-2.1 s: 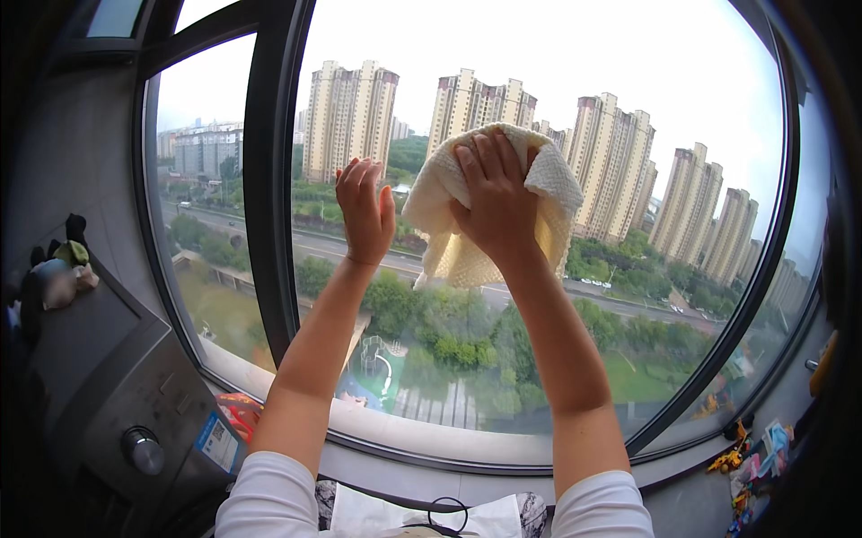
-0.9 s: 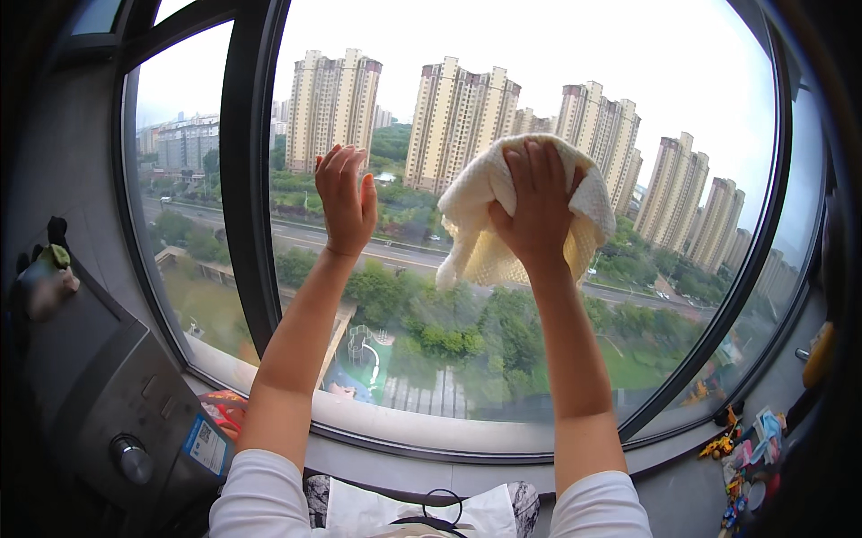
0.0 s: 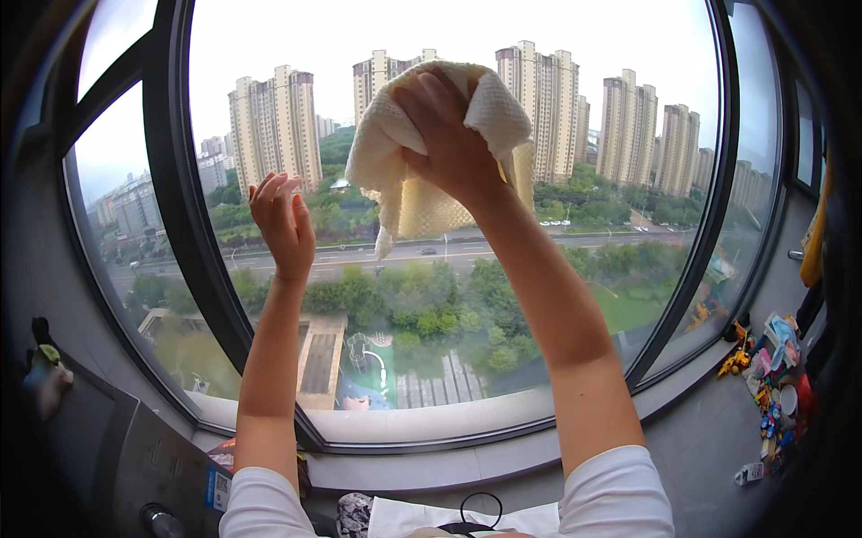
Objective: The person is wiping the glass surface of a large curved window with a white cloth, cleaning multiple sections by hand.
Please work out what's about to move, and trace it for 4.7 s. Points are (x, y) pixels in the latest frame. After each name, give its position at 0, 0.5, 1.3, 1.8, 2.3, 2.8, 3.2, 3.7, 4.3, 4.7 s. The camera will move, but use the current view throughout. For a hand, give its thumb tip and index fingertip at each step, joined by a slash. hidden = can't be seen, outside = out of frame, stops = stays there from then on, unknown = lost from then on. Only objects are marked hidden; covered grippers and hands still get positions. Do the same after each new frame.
white waffle-textured cloth: (438, 145) (592, 138) (572, 207) (553, 222) (563, 199) (566, 183) (565, 181) (566, 168) (587, 171) (598, 152)
left hand: (298, 197)/(300, 180) (447, 201)/(457, 186) (423, 199)/(429, 178) (418, 202)/(425, 180) (437, 207)/(446, 183) (459, 206)/(460, 185) (458, 208)/(463, 186) (459, 209)/(464, 189) (453, 209)/(460, 189) (449, 209)/(457, 188)
right hand: (407, 145)/(396, 97) (576, 109)/(600, 77) (545, 198)/(542, 176) (525, 238)/(529, 192) (533, 198)/(539, 156) (538, 172)/(546, 131) (541, 163)/(549, 125) (538, 147)/(547, 106) (564, 154)/(573, 117) (581, 127)/(585, 92)

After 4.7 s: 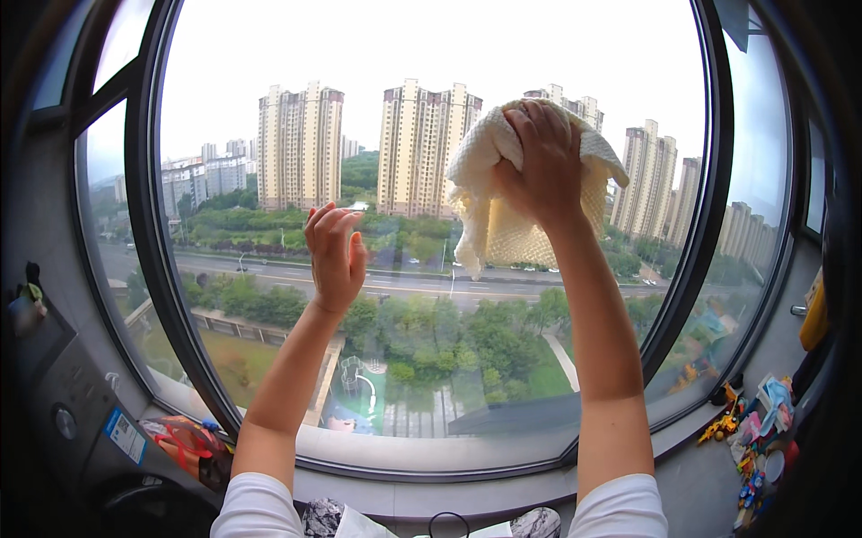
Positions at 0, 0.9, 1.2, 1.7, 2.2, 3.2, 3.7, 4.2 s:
white waffle-textured cloth: (531, 182) (571, 285) (530, 213) (561, 206) (648, 237) (539, 289) (617, 236) (601, 258)
left hand: (353, 236)/(358, 216) (404, 241)/(412, 224) (392, 240)/(395, 217) (396, 236)/(399, 213) (439, 235)/(451, 220) (433, 234)/(439, 214) (514, 266)/(524, 253) (503, 262)/(513, 253)
right hand: (511, 153)/(516, 111) (557, 267)/(575, 231) (500, 185)/(515, 149) (545, 181)/(557, 142) (660, 205)/(679, 193) (518, 283)/(526, 246) (598, 212)/(620, 183) (569, 260)/(588, 219)

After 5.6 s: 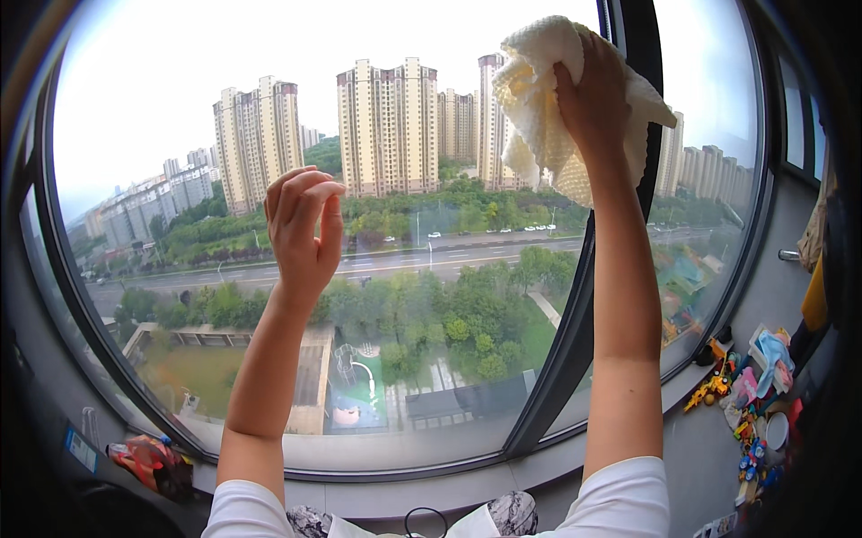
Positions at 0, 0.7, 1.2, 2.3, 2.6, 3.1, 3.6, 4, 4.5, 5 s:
white waffle-textured cloth: (576, 108) (543, 337) (625, 176) (543, 392) (527, 433) (492, 462) (533, 402) (522, 332) (569, 223) (524, 378)
left hand: (332, 196)/(338, 192) (374, 311)/(381, 307) (365, 316)/(372, 311) (426, 411)/(437, 407) (412, 430)/(422, 428) (409, 431)/(420, 429) (379, 416)/(386, 413) (299, 349)/(303, 344) (309, 345)/(314, 339) (322, 343)/(325, 340)
right hand: (557, 65)/(575, 34) (539, 324)/(550, 299) (612, 139)/(643, 106) (540, 381)/(572, 363) (520, 425)/(553, 413) (505, 448)/(531, 449) (532, 397)/(577, 384) (516, 321)/(551, 283) (563, 192)/(601, 151) (524, 369)/(553, 338)

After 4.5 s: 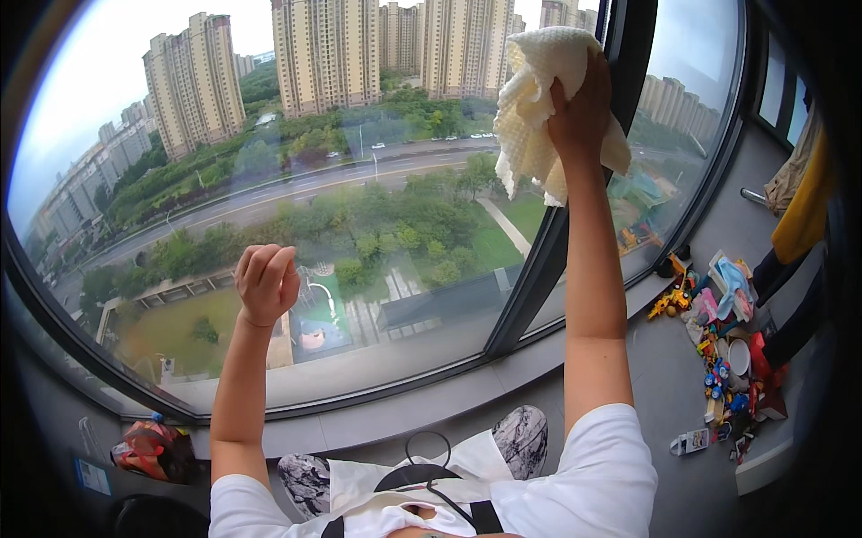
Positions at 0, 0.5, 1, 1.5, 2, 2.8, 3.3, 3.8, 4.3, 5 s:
white waffle-textured cloth: (555, 114) (509, 271) (397, 185) (433, 204) (458, 179) (271, 268) (282, 229) (276, 246) (278, 247) (342, 249)
left hand: (286, 259)/(292, 251) (301, 253)/(306, 249) (212, 246)/(214, 238) (219, 253)/(219, 245) (212, 258)/(220, 253) (136, 286)/(143, 275) (146, 280)/(153, 270) (154, 282)/(158, 275) (158, 281)/(160, 275) (161, 282)/(165, 274)
right hand: (549, 85)/(590, 52) (508, 261)/(535, 229) (366, 175)/(401, 117) (408, 198)/(415, 152) (447, 154)/(501, 110) (250, 279)/(225, 241) (260, 238)/(228, 195) (256, 251)/(229, 208) (258, 252)/(229, 208) (330, 247)/(315, 214)

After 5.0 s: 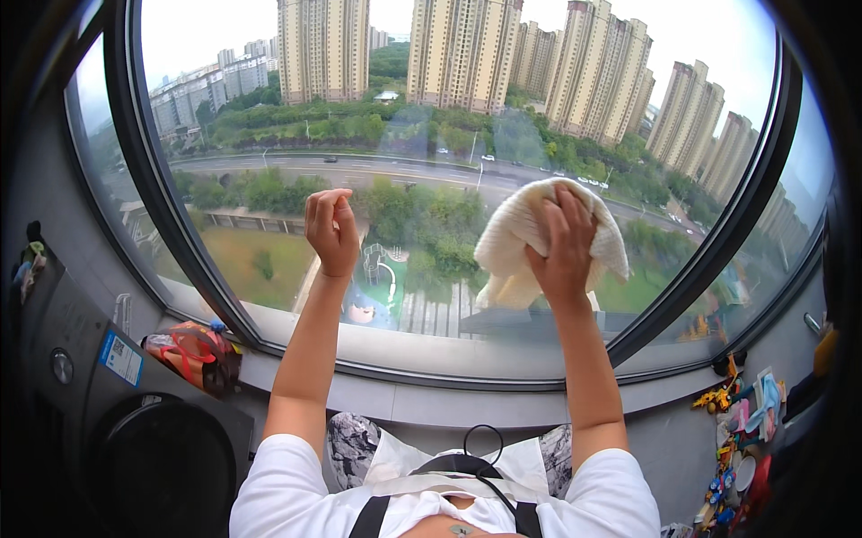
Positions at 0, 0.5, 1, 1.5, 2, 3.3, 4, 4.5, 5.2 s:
white waffle-textured cloth: (547, 242) (500, 121) (463, 135) (449, 142) (449, 215) (530, 133) (592, 98) (364, 51) (638, 73)
left hand: (338, 199)/(346, 194) (313, 190)/(326, 186) (308, 188)/(323, 184) (310, 190)/(325, 186) (304, 189)/(320, 186) (312, 193)/(323, 188) (299, 143)/(312, 138) (270, 152)/(284, 146) (315, 118)/(325, 113)
right hand: (529, 236)/(543, 205) (456, 100)/(488, 51) (426, 135)/(415, 86) (417, 149)/(408, 94) (421, 232)/(396, 192) (504, 117)/(508, 74) (575, 60)/(608, 28) (319, 49)/outside (629, 30)/(656, 5)

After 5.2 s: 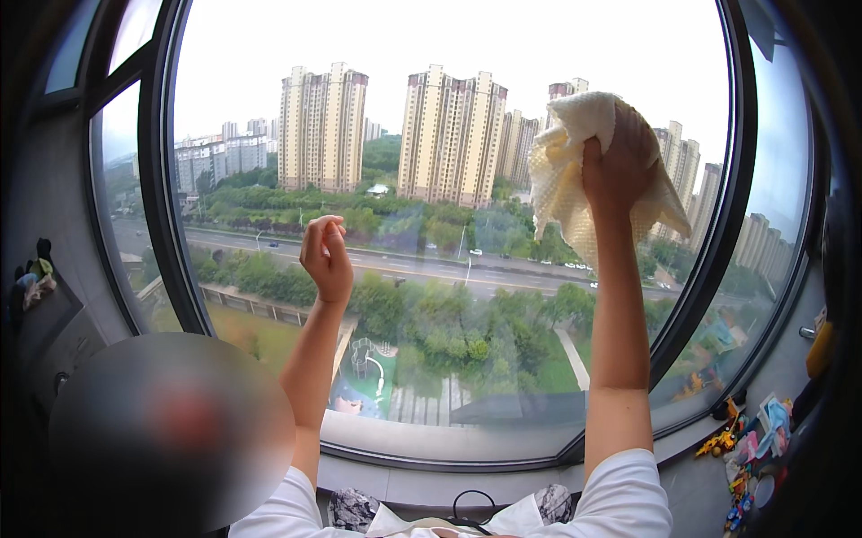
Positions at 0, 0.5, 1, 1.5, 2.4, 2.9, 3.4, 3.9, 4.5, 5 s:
white waffle-textured cloth: (601, 175) (426, 142) (603, 162) (429, 210) (460, 281) (479, 348) (388, 334) (501, 352) (479, 390) (536, 312)
left hand: (330, 225)/(338, 222) (319, 226)/(330, 222) (315, 228)/(328, 225) (281, 240)/(294, 237) (318, 278)/(329, 278) (306, 275)/(319, 275) (297, 285)/(310, 287) (368, 324)/(374, 326) (353, 326)/(358, 328) (345, 328)/(353, 330)
right hand: (592, 137)/(616, 106) (392, 122)/(394, 79) (598, 125)/(621, 96) (395, 196)/(394, 151) (433, 276)/(437, 238) (457, 345)/(464, 311) (359, 344)/(343, 308) (480, 350)/(491, 318) (461, 396)/(447, 375) (509, 305)/(518, 272)

